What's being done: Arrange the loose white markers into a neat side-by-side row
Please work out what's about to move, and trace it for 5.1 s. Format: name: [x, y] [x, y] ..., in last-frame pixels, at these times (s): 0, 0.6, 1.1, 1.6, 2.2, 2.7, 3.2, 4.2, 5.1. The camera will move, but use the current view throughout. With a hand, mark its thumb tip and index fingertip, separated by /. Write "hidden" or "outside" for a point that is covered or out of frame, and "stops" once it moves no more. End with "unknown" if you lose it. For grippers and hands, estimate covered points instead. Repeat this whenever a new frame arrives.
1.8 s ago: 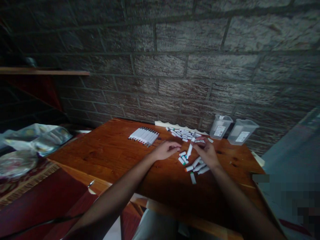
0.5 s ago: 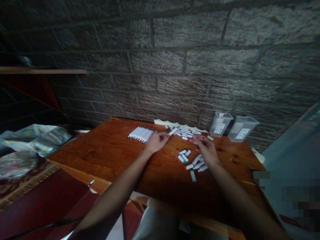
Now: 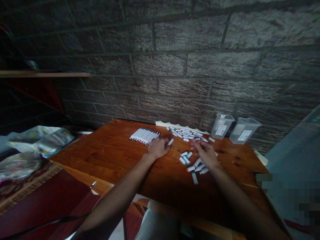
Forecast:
white marker: [169, 143] [159, 139] [157, 138] [156, 142] [156, 142] [158, 141] [158, 140] [159, 138] [161, 137]
left hand: [169, 145]/[168, 143] [159, 142]/[157, 139] [156, 138]/[153, 138] [156, 138]/[153, 138] [156, 137]/[153, 138] [157, 137]/[154, 139] [157, 136]/[156, 136] [160, 141]/[159, 139] [160, 138]/[159, 141]
right hand: [193, 139]/[191, 144] [193, 140]/[191, 146] [192, 141]/[190, 147] [191, 142]/[189, 147] [190, 143]/[189, 149] [189, 145]/[189, 151] [189, 145]/[189, 153] [188, 146]/[189, 154] [187, 147]/[189, 156]

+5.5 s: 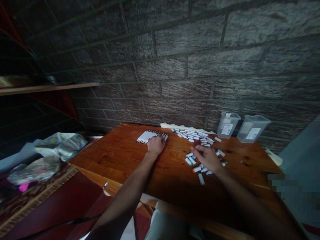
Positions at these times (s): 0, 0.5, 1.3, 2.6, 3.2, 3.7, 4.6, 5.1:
white marker: hidden hidden hidden hidden [208, 166] [208, 166] [205, 163] [203, 148]
left hand: [164, 140]/[164, 141] [162, 139]/[163, 141] [163, 140]/[163, 141] [182, 150]/[180, 151] [181, 147]/[180, 149] [180, 145]/[179, 146] stops
right hand: [193, 148]/[195, 157] [192, 148]/[196, 157] [192, 149]/[196, 158] [197, 148]/[196, 152] [206, 153]/[202, 154] [202, 162]/[197, 159] [210, 166]/[208, 164] [202, 145]/[199, 139]

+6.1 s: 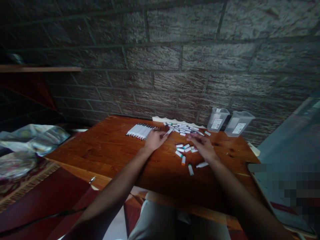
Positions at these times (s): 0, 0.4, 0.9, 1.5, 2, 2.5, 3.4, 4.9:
white marker: [168, 133] [169, 137] [174, 141] [171, 141] [166, 141] [164, 135] [161, 133] [159, 133]
white marker cap: hidden hidden hidden [178, 159] [176, 152] [182, 144] stops
left hand: [169, 135]/[169, 135] [167, 139]/[166, 140] [169, 143]/[173, 142] [170, 138]/[170, 138] [165, 137]/[166, 137] [163, 136]/[162, 135] [160, 134]/[159, 135] [157, 135]/[157, 135]
right hand: [189, 136]/[188, 136] [188, 138]/[187, 138] [189, 138]/[187, 139] [185, 142]/[183, 143] [177, 156]/[174, 157] [186, 148]/[182, 150] stops

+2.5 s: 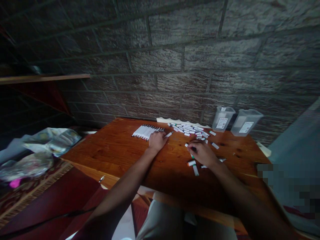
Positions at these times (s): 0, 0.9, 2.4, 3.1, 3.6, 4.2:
white marker: [159, 135] [159, 135] [159, 135] [159, 135] [161, 135] [168, 141]
white marker: [168, 135] [166, 134] [164, 134] [162, 136] [164, 137] [183, 149]
white marker: [157, 135] [157, 135] [157, 135] [157, 135] [159, 134] [169, 137]
left hand: [167, 137]/[166, 136] [164, 135]/[164, 136] [162, 135]/[161, 136] [155, 133]/[154, 133] [159, 135]/[158, 136] [164, 139]/[169, 136]

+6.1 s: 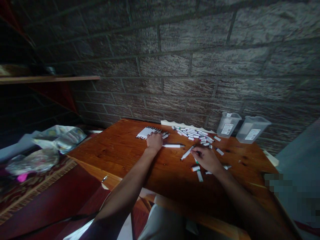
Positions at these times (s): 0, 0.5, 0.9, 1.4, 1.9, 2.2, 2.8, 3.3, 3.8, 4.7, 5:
white marker: [173, 145] [173, 145] [173, 145] [173, 145] [173, 145] [173, 145] [173, 145] [175, 146] [166, 138] [162, 135] [162, 136]
white marker: [165, 137] [164, 137] [164, 137] [163, 137] [161, 138] [163, 139] [162, 135] [158, 136] hidden hidden hidden
left hand: [161, 138]/[161, 138] [161, 136]/[159, 137] [159, 135]/[158, 138] [160, 135]/[161, 135] [159, 136]/[157, 136] [161, 134]/[159, 136] [161, 136]/[159, 138] [174, 141]/[174, 142] [165, 138]/[166, 139] [161, 137]/[161, 138] [162, 137]/[162, 138]

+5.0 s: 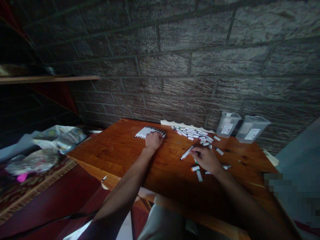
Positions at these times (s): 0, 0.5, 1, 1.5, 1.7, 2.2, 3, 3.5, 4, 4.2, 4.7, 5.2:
white marker: [187, 153] [187, 153] [187, 153] [187, 153] [187, 153] [187, 153] [187, 153] [187, 153] [187, 153] [187, 153] [185, 146] [169, 138]
left hand: [162, 137]/[162, 138] [163, 138]/[163, 139] [164, 137]/[163, 139] [162, 137]/[160, 137] [162, 136]/[160, 137] [162, 135]/[159, 135] [162, 137]/[159, 136] [162, 138]/[162, 138] [163, 137]/[162, 137] [179, 142]/[178, 143] [182, 152]/[182, 151] [168, 142]/[168, 142]

